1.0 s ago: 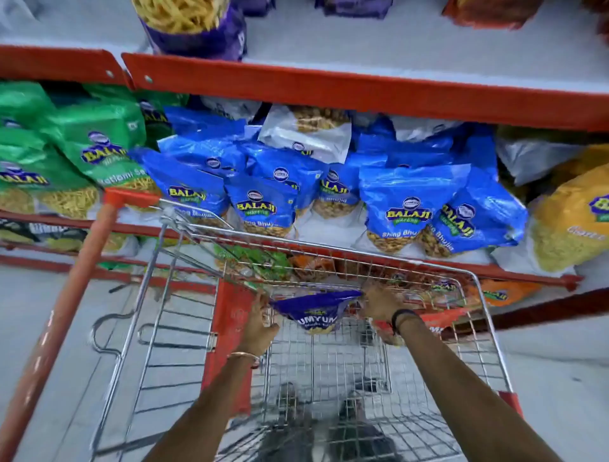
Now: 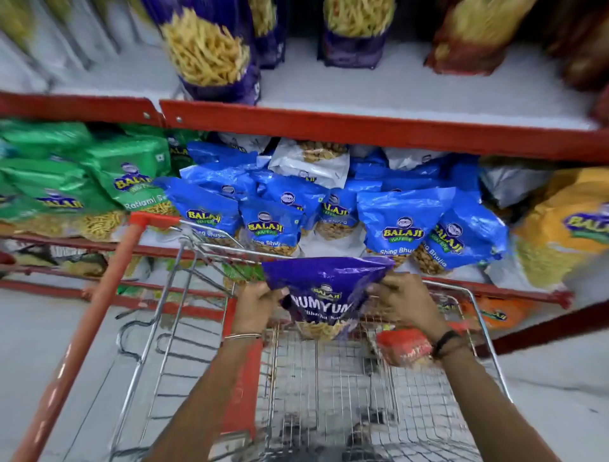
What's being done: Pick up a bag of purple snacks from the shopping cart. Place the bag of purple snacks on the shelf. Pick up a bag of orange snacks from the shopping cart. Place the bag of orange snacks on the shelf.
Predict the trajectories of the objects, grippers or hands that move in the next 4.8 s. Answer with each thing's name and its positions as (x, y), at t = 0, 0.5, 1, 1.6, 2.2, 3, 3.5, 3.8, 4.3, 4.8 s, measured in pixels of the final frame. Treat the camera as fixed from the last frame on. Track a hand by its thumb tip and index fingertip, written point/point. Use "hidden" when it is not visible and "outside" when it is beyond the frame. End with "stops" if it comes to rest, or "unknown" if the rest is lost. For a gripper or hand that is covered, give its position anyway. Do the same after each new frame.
purple Numyums snack bag: (324, 297) (350, 135) outside (361, 0) (354, 9) (326, 15) stops
orange Numyums snack bag: (409, 346) (409, 346) (409, 346) (409, 346) (409, 346) (409, 346) (417, 342) (417, 341) (425, 320) outside
left hand: (281, 293)/(288, 289) (270, 89)/(273, 95) outside outside (295, 10)/(307, 1) (358, 309)/(358, 286) (386, 366)/(378, 338) (386, 350)/(384, 341) (389, 304)/(381, 308) (490, 42)/(514, 47)
right hand: (366, 288)/(368, 295) (455, 84)/(451, 101) outside outside (436, 16)/(388, 61) (490, 306)/(467, 301) (454, 363)/(454, 329) (453, 342)/(444, 333) (471, 326)/(480, 335) outside

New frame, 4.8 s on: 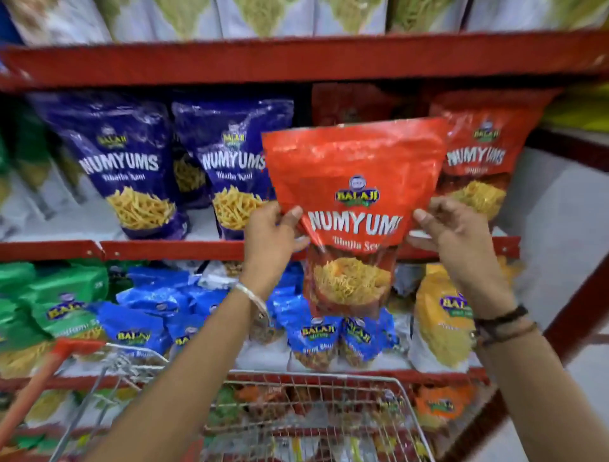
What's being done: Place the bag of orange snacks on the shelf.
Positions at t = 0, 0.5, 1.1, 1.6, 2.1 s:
orange Numyums snack bag: (354, 219) (357, 158) (357, 154) (357, 162) (358, 161)
left hand: (297, 207)/(304, 212) (316, 158)/(321, 153) (322, 170)/(314, 167) (317, 187)/(328, 186) (327, 196)/(327, 188)
right hand: (416, 211)/(416, 214) (400, 154)/(399, 149) (396, 162)/(388, 176) (409, 183)/(381, 199) (410, 226)/(400, 228)

